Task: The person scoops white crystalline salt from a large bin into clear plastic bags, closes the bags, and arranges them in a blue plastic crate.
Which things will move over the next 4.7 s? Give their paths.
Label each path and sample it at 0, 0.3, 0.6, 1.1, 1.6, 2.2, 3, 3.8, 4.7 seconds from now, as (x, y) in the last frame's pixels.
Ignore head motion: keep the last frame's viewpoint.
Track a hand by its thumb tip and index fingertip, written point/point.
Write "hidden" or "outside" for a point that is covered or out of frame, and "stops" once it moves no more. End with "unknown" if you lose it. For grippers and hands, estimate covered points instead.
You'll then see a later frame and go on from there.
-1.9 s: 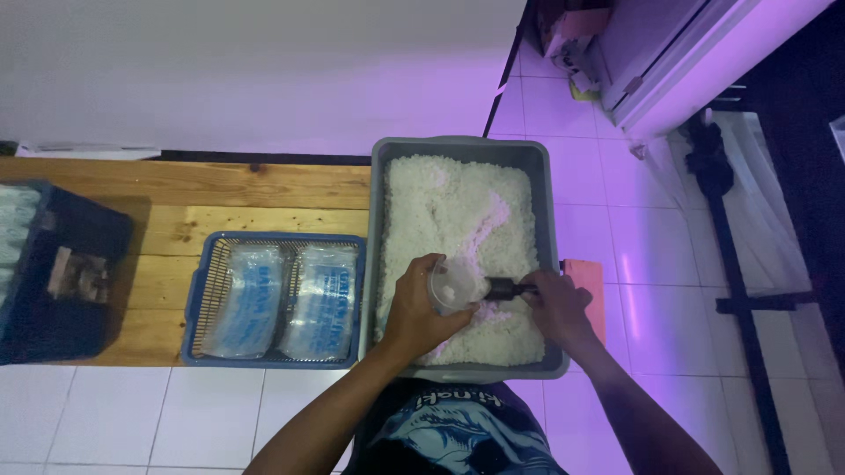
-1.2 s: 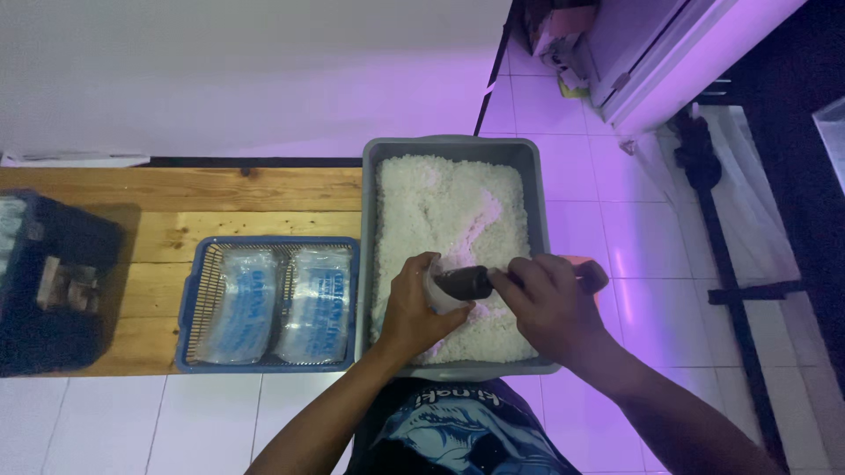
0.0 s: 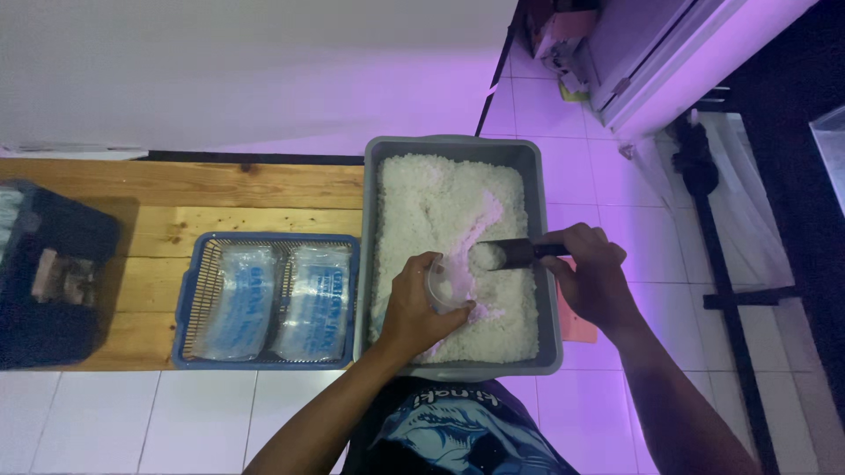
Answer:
dark metal scoop: (523, 252) (479, 281) (519, 228) (507, 264) (508, 267) (538, 287) (531, 267) (547, 265) (524, 263)
right hand: (540, 258)/(539, 241) (518, 282)/(498, 273) (545, 234)/(546, 218) (524, 269)/(525, 256) (528, 271)/(527, 253) (560, 289)/(558, 281) (554, 273)/(552, 259) (573, 281)/(571, 263) (549, 271)/(546, 255)

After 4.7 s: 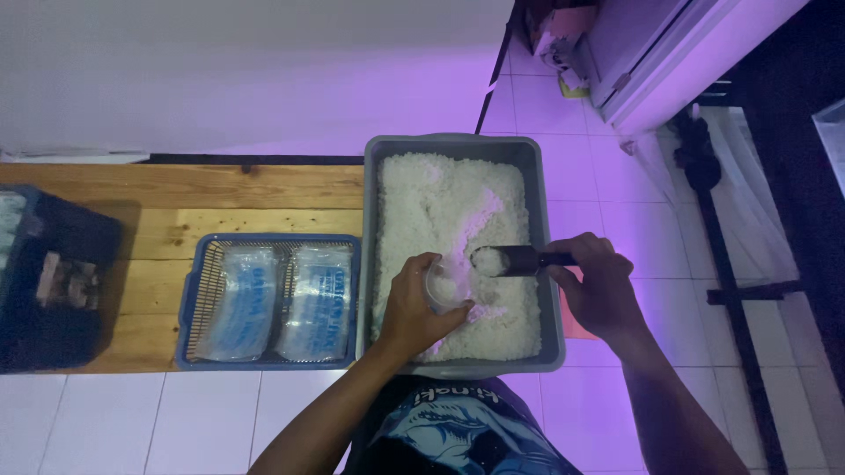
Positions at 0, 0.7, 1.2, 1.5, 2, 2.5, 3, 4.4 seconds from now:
dark metal scoop: (524, 260) (524, 244) (504, 274) (518, 262) (472, 288) (543, 324) (534, 352) (534, 352)
clear plastic salt bag with blue print: (446, 286) (445, 288) (444, 286) (445, 288) (440, 293) (416, 300) (420, 295) (455, 290)
left hand: (467, 304)/(434, 257) (463, 306)/(430, 257) (464, 305)/(431, 259) (467, 308)/(434, 259) (457, 311)/(429, 263) (435, 311)/(403, 273) (450, 312)/(412, 251) (477, 295)/(465, 272)
right hand: (549, 268)/(546, 251) (544, 253)/(544, 237) (520, 280)/(519, 267) (544, 268)/(542, 253) (520, 297)/(499, 283) (579, 342)/(574, 331) (435, 369)/(450, 276) (447, 312)/(450, 282)

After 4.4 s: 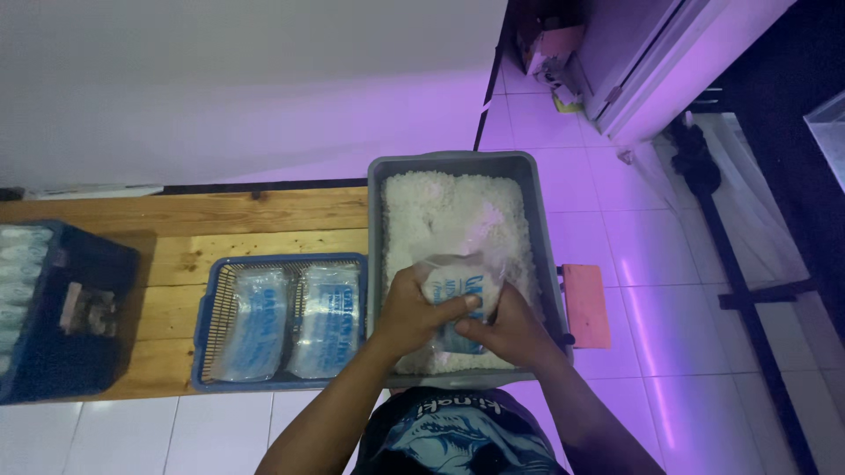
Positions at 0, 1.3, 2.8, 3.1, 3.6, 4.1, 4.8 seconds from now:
clear plastic salt bag with blue print: (459, 296) (407, 310) (451, 298) (448, 294) (446, 298) (440, 300) (394, 297)
left hand: (481, 298)/(468, 277) (421, 308)/(420, 288) (436, 277)/(431, 281) (432, 278)/(427, 281) (427, 276)/(423, 282) (426, 282)/(425, 286) (378, 277)/(375, 281)
right hand: (453, 317)/(455, 289) (420, 300)/(422, 292) (484, 281)/(491, 270) (477, 273)/(484, 276) (477, 277)/(482, 285) (458, 278)/(462, 281) (413, 272)/(413, 273)

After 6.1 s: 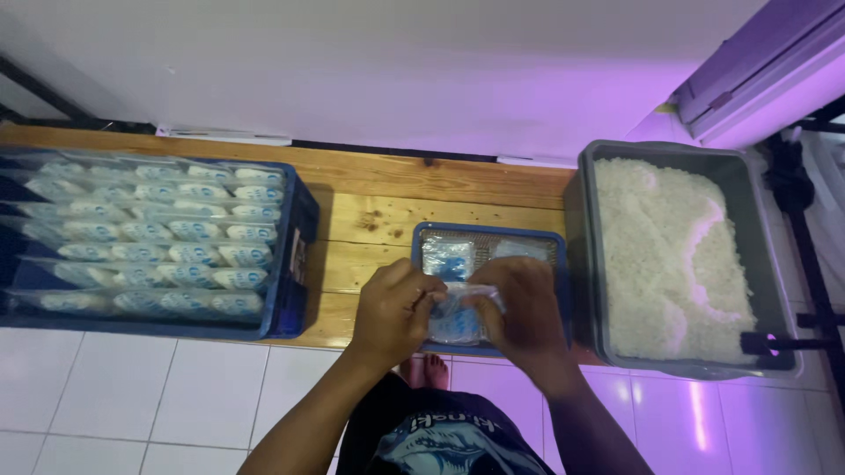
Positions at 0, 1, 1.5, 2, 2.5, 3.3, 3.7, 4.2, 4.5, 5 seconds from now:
clear plastic salt bag with blue print: (457, 313) (249, 286) (172, 284) (29, 291) outside (3, 233) (52, 253) (74, 259) (56, 252) (49, 248)
left hand: (439, 289)/(442, 295) (232, 334)/(253, 324) (169, 319)/(200, 300) (27, 320)/(57, 303) outside (9, 261)/(29, 240) (74, 273)/(78, 253) (101, 275)/(99, 261) (82, 264)/(88, 251) (69, 264)/(87, 243)
right hand: (462, 297)/(475, 291) (248, 279)/(261, 266) (143, 306)/(164, 276) (9, 295)/(27, 277) outside outside/(22, 240) (22, 252)/(34, 234) (48, 249)/(56, 245) (45, 244)/(54, 239) (43, 243)/(51, 236)

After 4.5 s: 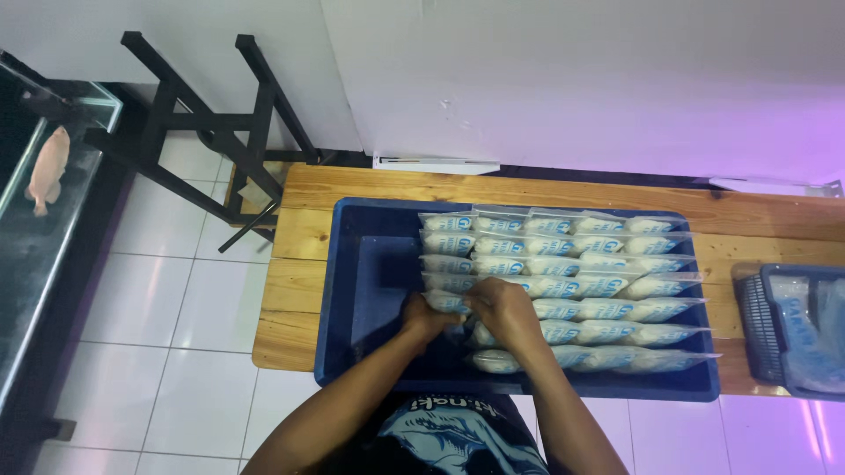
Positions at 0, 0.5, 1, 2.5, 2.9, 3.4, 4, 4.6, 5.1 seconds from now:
left hand: (473, 316)/(441, 297) (476, 318)/(443, 289) (492, 313)/(483, 289) (776, 351)/(772, 327) outside outside outside outside outside
right hand: (468, 300)/(466, 293) (471, 300)/(467, 291) (547, 296)/(539, 289) (844, 346)/(786, 332) outside outside outside outside outside

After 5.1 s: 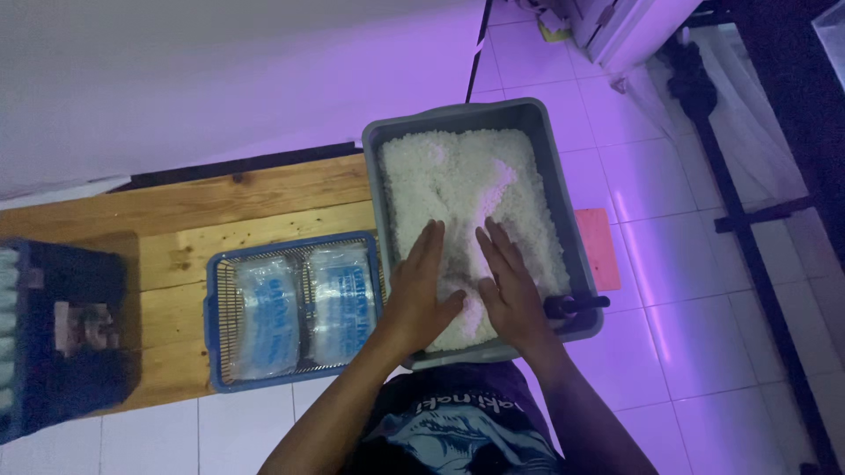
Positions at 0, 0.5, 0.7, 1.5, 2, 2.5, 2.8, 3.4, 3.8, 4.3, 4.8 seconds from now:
left hand: (462, 294)/(440, 223) (483, 284)/(437, 198) (472, 293)/(459, 208) (567, 331)/(570, 262) (469, 218)/(477, 190) (567, 352)/(572, 258) (469, 240)/(439, 201) (455, 311)/(446, 279) (401, 318)/(397, 300) (277, 355)/(273, 337) (247, 370)/(250, 355)
right hand: (481, 267)/(479, 224) (492, 309)/(492, 256) (467, 348)/(458, 295) (544, 226)/(485, 218) (516, 362)/(499, 234) (528, 245)/(503, 223) (552, 288)/(483, 271) (482, 300)/(472, 286) (424, 311)/(417, 307) (290, 331)/(293, 323) (269, 349)/(292, 328)

